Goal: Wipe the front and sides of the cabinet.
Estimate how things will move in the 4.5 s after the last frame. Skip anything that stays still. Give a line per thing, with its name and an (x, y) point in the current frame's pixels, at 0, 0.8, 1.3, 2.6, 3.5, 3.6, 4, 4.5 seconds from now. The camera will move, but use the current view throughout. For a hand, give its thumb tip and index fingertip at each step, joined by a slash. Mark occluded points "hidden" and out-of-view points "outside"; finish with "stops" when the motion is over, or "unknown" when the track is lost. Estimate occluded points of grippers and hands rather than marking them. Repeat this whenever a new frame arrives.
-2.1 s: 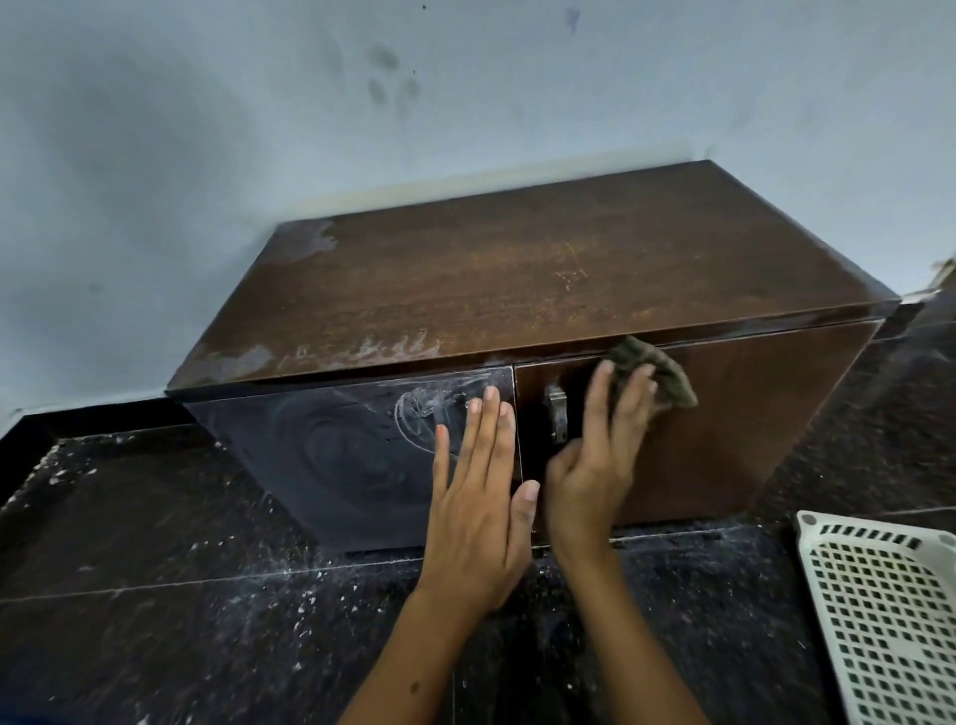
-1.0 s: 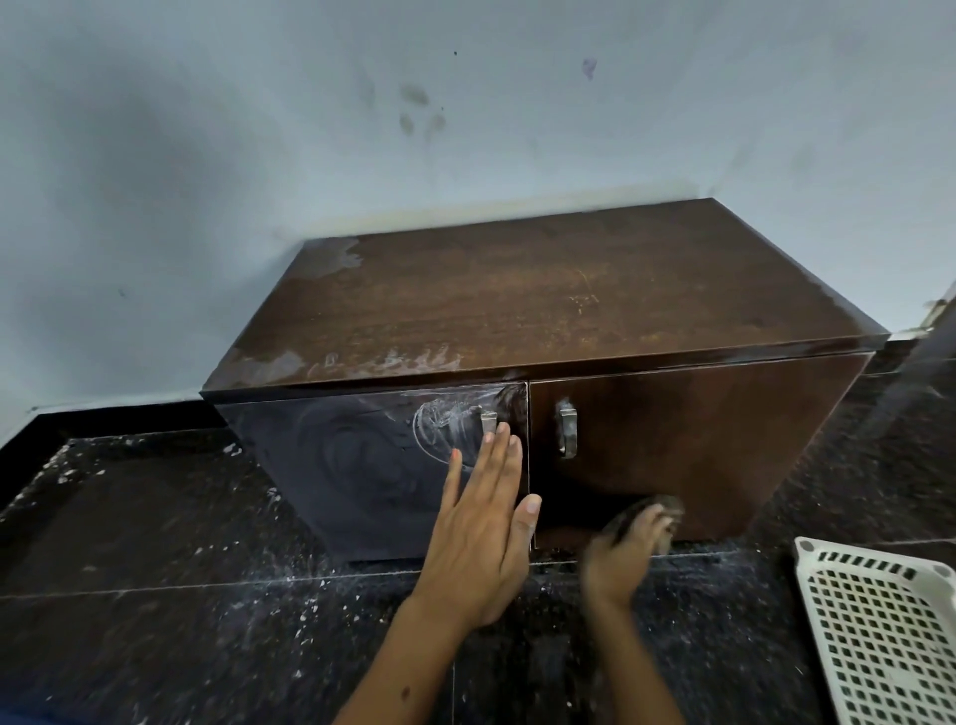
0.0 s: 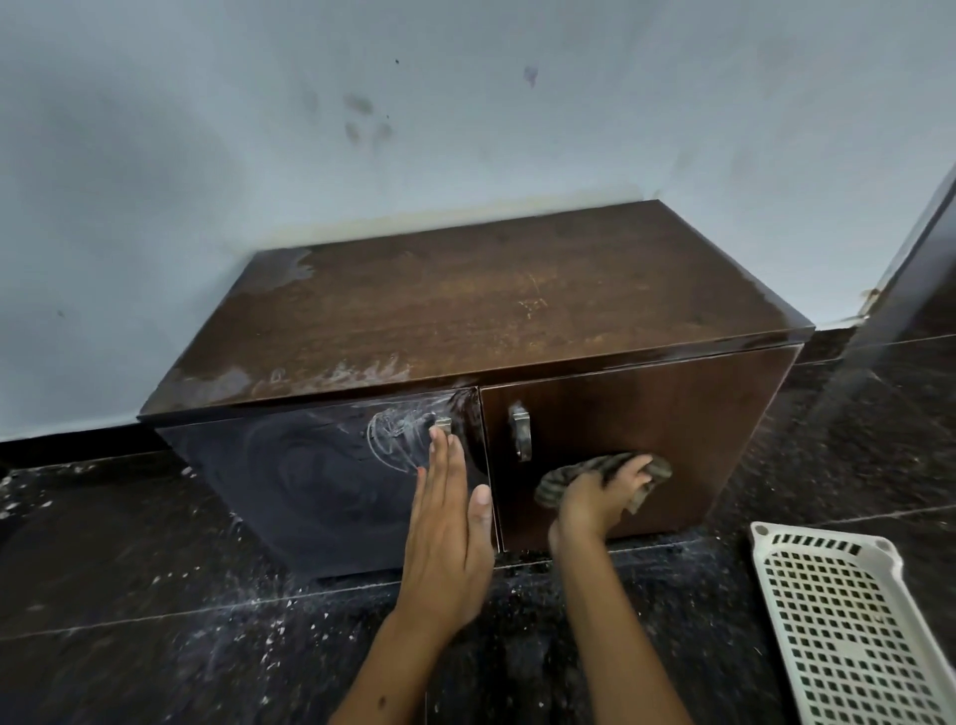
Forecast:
green checked cloth: (600, 477) (457, 546) (499, 456) (447, 415) (470, 441) (465, 482) (445, 429) (464, 488)
left hand: (484, 492)/(453, 432) (450, 510)/(446, 505) (386, 454)/(392, 449) (247, 430)/(213, 383) (341, 469)/(319, 408) (367, 479)/(360, 425) (384, 421)/(430, 425) (378, 445)/(418, 452)
right hand: (600, 477)/(645, 456) (458, 519)/(451, 500) (495, 458)/(522, 418) (447, 464)/(429, 412) (459, 485)/(471, 427) (462, 495)/(476, 444) (469, 452)/(444, 410) (476, 524)/(463, 484)

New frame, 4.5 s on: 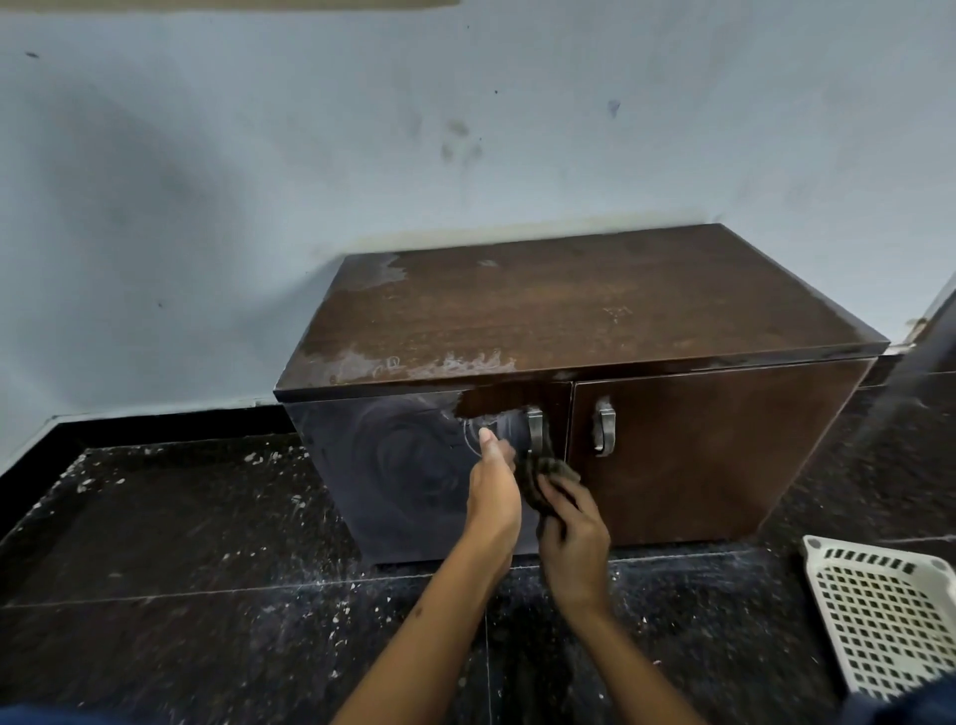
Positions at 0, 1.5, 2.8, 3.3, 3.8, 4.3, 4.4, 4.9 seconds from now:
green checked cloth: (545, 477) (596, 434) (563, 433) (537, 485) (482, 471) (497, 450) (475, 446) (506, 454)
left hand: (483, 428)/(507, 440) (500, 404)/(525, 420) (503, 399)/(524, 421) (507, 404)/(527, 422) (447, 317)/(487, 327) (376, 405)/(341, 361) (376, 406)/(343, 361) (376, 431)/(326, 388)
right hand: (556, 511)/(545, 473) (621, 453)/(632, 407) (556, 467)/(563, 425) (518, 490)/(532, 472) (483, 462)/(517, 451) (478, 467)/(516, 436) (475, 452)/(516, 420) (491, 524)/(491, 445)

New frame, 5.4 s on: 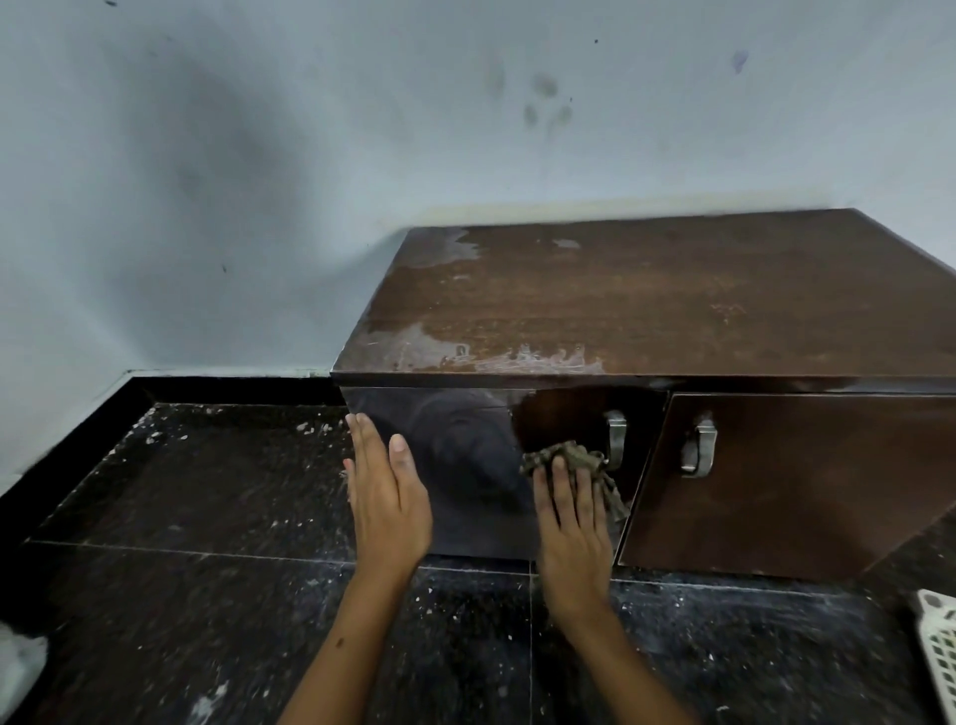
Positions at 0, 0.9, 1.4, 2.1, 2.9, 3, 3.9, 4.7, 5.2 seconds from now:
green checked cloth: (575, 469) (508, 423) (487, 428) (484, 409) (422, 448) (419, 440) (427, 454) (506, 453) (554, 460)
left hand: (397, 437)/(360, 408) (321, 404)/(335, 390) (310, 400)/(346, 385) (286, 405)/(349, 386) (266, 432)/(303, 422) (263, 432)/(298, 422) (281, 439)/(330, 428) (322, 426)/(355, 412) (357, 434)/(350, 410)
right hand: (569, 532)/(551, 458) (489, 460)/(453, 415) (460, 465)/(426, 428) (458, 443)/(423, 408) (394, 496)/(386, 474) (396, 483)/(374, 453) (413, 500)/(375, 473) (486, 478)/(455, 450) (540, 485)/(502, 454)

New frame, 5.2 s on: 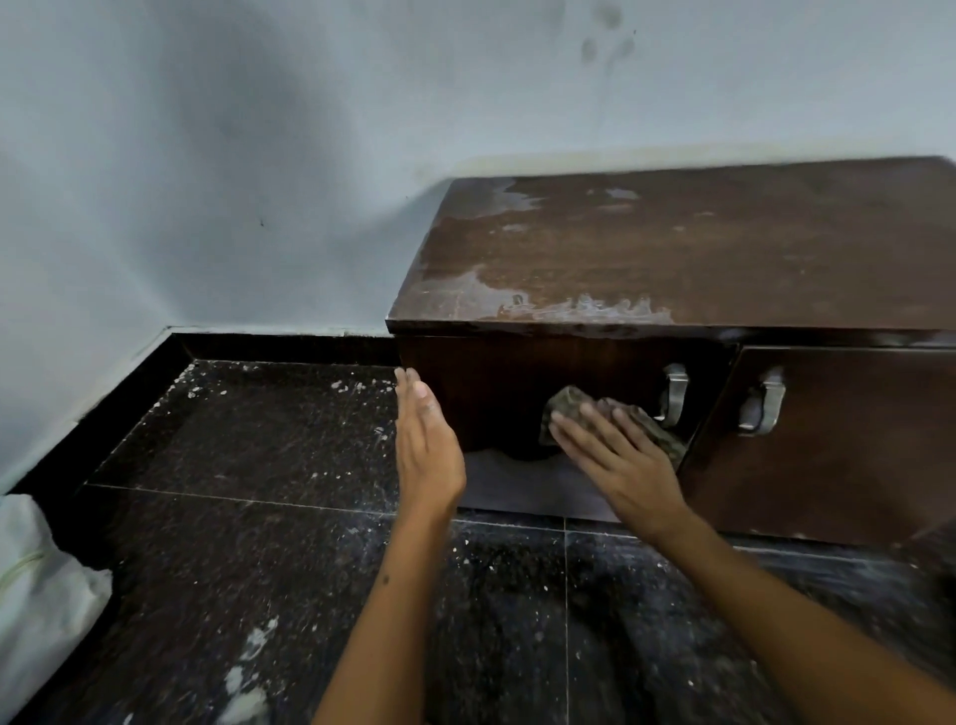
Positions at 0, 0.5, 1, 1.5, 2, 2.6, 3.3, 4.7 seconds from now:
green checked cloth: (609, 422) (630, 428) (657, 483) (689, 492) (607, 531) (631, 539) (619, 473) (640, 520)
left hand: (418, 386)/(407, 364) (504, 429)/(467, 377) (533, 435)/(502, 379) (561, 437)/(529, 380) (568, 436)/(532, 378) (574, 434)/(532, 378) (567, 436)/(531, 378) (566, 438)/(531, 380)
right hand: (594, 446)/(557, 413) (613, 454)/(583, 418) (642, 508)/(601, 476) (678, 521)/(637, 478) (613, 516)/(634, 497) (643, 550)/(630, 530) (622, 477)/(660, 484) (647, 516)/(645, 513)

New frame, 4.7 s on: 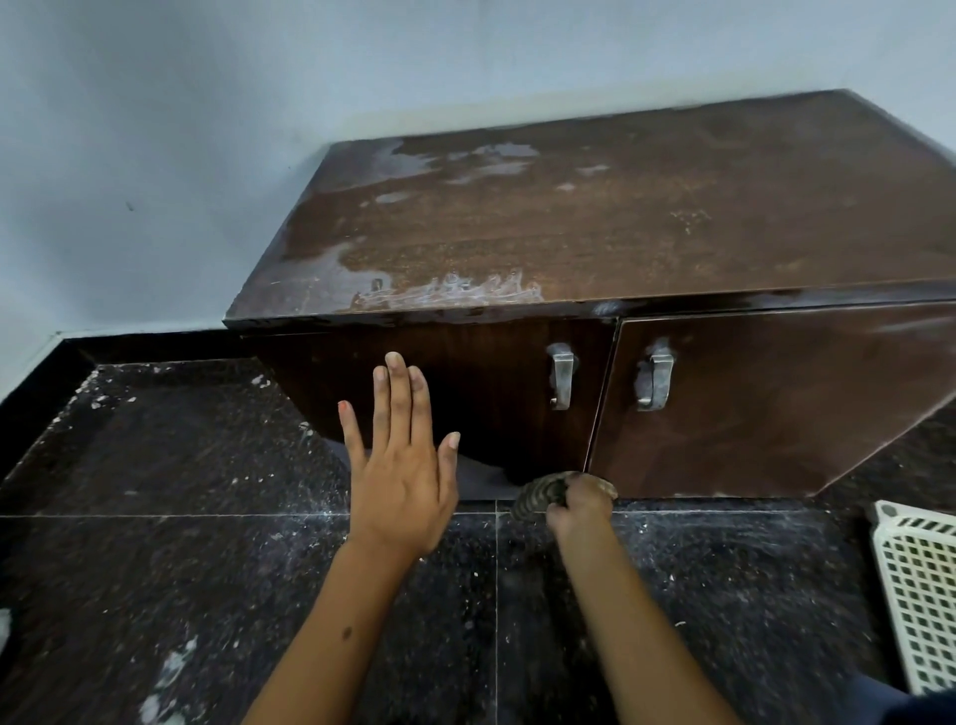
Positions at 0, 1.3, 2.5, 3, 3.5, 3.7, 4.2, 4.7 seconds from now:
green checked cloth: (559, 490) (474, 505) (522, 468) (514, 433) (514, 453) (472, 428) (452, 437) (496, 449)
left hand: (448, 426)/(407, 366) (440, 429)/(406, 368) (307, 391)/(263, 365) (270, 385)/(266, 360) (236, 387)/(267, 365) (247, 388)/(269, 364) (275, 382)/(265, 362) (288, 381)/(266, 363)
right hand: (564, 487)/(566, 482) (476, 496)/(470, 491) (519, 463)/(548, 461) (484, 484)/(480, 424) (507, 484)/(466, 450) (461, 459)/(423, 431) (454, 486)/(426, 461) (491, 489)/(470, 462)

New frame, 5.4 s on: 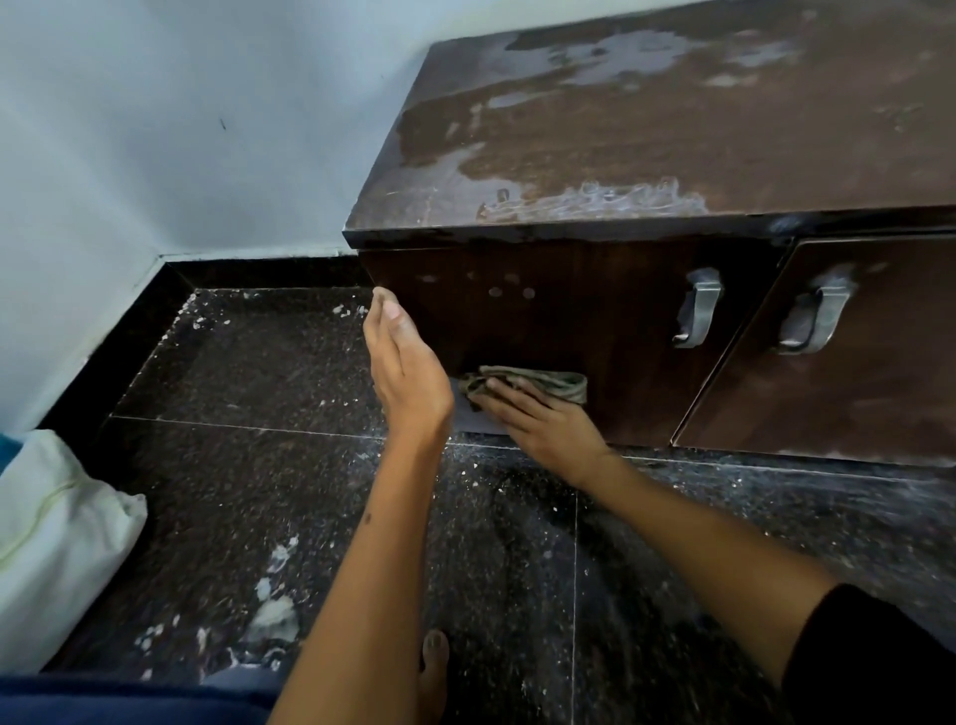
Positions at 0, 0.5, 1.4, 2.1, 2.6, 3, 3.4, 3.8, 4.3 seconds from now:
green checked cloth: (526, 386) (568, 409) (644, 437) (484, 400) (446, 346) (540, 434) (482, 320) (612, 276) (457, 396)
left hand: (384, 303)/(377, 286) (361, 310)/(378, 289) (367, 310)/(377, 286) (316, 306)/(382, 291) (317, 308)/(381, 294) (312, 311)/(382, 294) (311, 306)/(380, 295) (308, 307)/(381, 291) (295, 317)/(342, 304)
right hand: (518, 428)/(491, 402) (561, 445)/(537, 425) (642, 471)/(628, 450) (488, 437)/(456, 423) (425, 388)/(403, 367) (544, 460)/(519, 449) (462, 353)/(434, 328) (594, 317)/(567, 260) (461, 428)/(423, 407)

